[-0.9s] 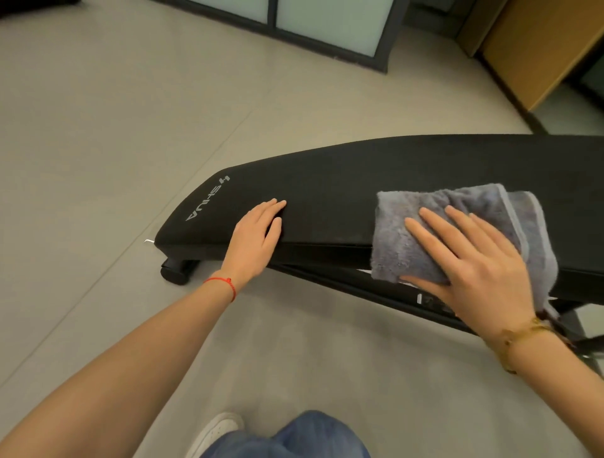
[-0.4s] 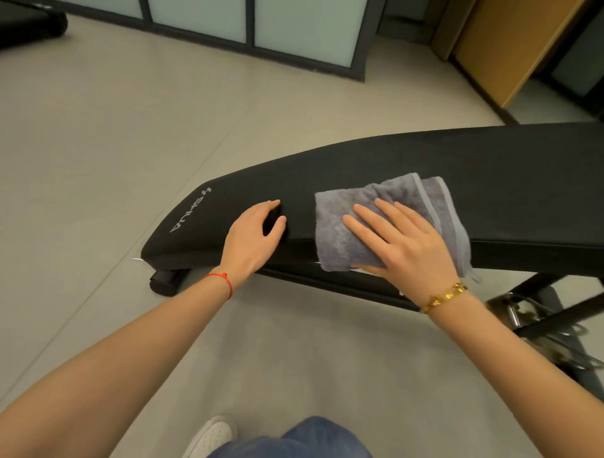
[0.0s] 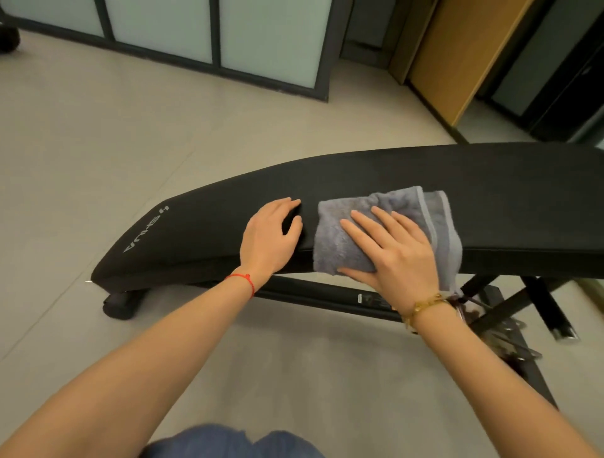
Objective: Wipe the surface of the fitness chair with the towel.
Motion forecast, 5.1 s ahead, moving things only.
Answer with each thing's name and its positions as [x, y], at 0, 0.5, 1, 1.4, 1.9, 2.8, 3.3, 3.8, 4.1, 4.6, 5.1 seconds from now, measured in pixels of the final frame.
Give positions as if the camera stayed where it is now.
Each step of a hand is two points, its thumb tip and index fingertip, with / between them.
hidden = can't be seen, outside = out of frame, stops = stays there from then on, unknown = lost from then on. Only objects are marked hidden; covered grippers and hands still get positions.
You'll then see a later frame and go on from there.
gray folded towel: [385, 236] [481, 237] [514, 237] [484, 238] [595, 240] outside [559, 240] [491, 238] [498, 236] outside hidden
left hand: [297, 215]/[296, 198] [299, 216]/[299, 199] [302, 219]/[299, 199] [398, 207]/[385, 187] [449, 205]/[436, 183] [444, 206]/[435, 182] [442, 208]/[432, 185] [392, 223]/[387, 196] [390, 221]/[384, 198] [468, 102]/[453, 112] outside
right hand: [341, 261]/[351, 220] [430, 260]/[441, 216] [470, 267]/[477, 219] [447, 270]/[450, 225] [528, 269]/[550, 219] [601, 277]/outside [518, 278]/[527, 222] [435, 271]/[453, 222] [453, 260]/[459, 219] outside unknown

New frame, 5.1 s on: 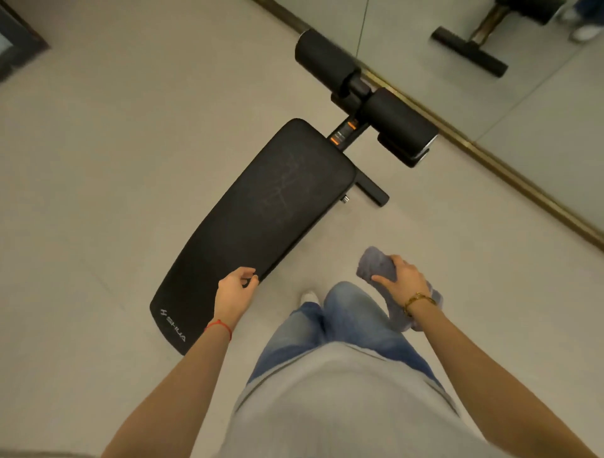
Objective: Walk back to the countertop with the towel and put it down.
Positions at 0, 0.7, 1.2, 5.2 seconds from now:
gray folded towel: [392, 286] [445, 306] [429, 338] outside
left hand: [255, 278]/[254, 272] [309, 226]/[308, 229] [363, 189]/[357, 193] outside
right hand: [373, 276]/[388, 263] [439, 297]/[453, 304] [426, 329]/[435, 346] outside

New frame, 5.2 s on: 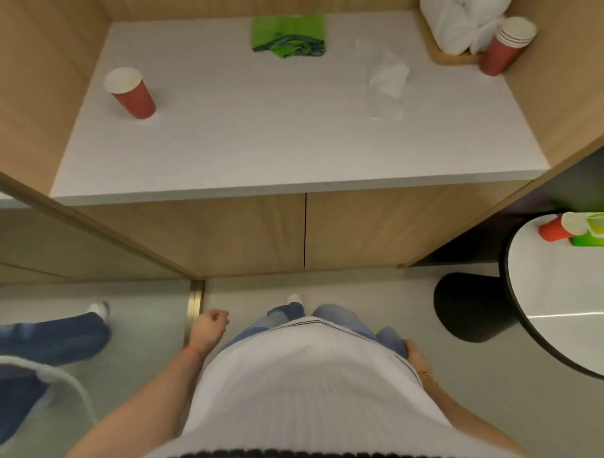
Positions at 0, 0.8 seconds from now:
gray folded towel: [393, 343] [340, 117]
left hand: [227, 315]/[229, 321] [250, 150]/[252, 139]
right hand: [383, 353]/[395, 349] [323, 133]/[323, 105]

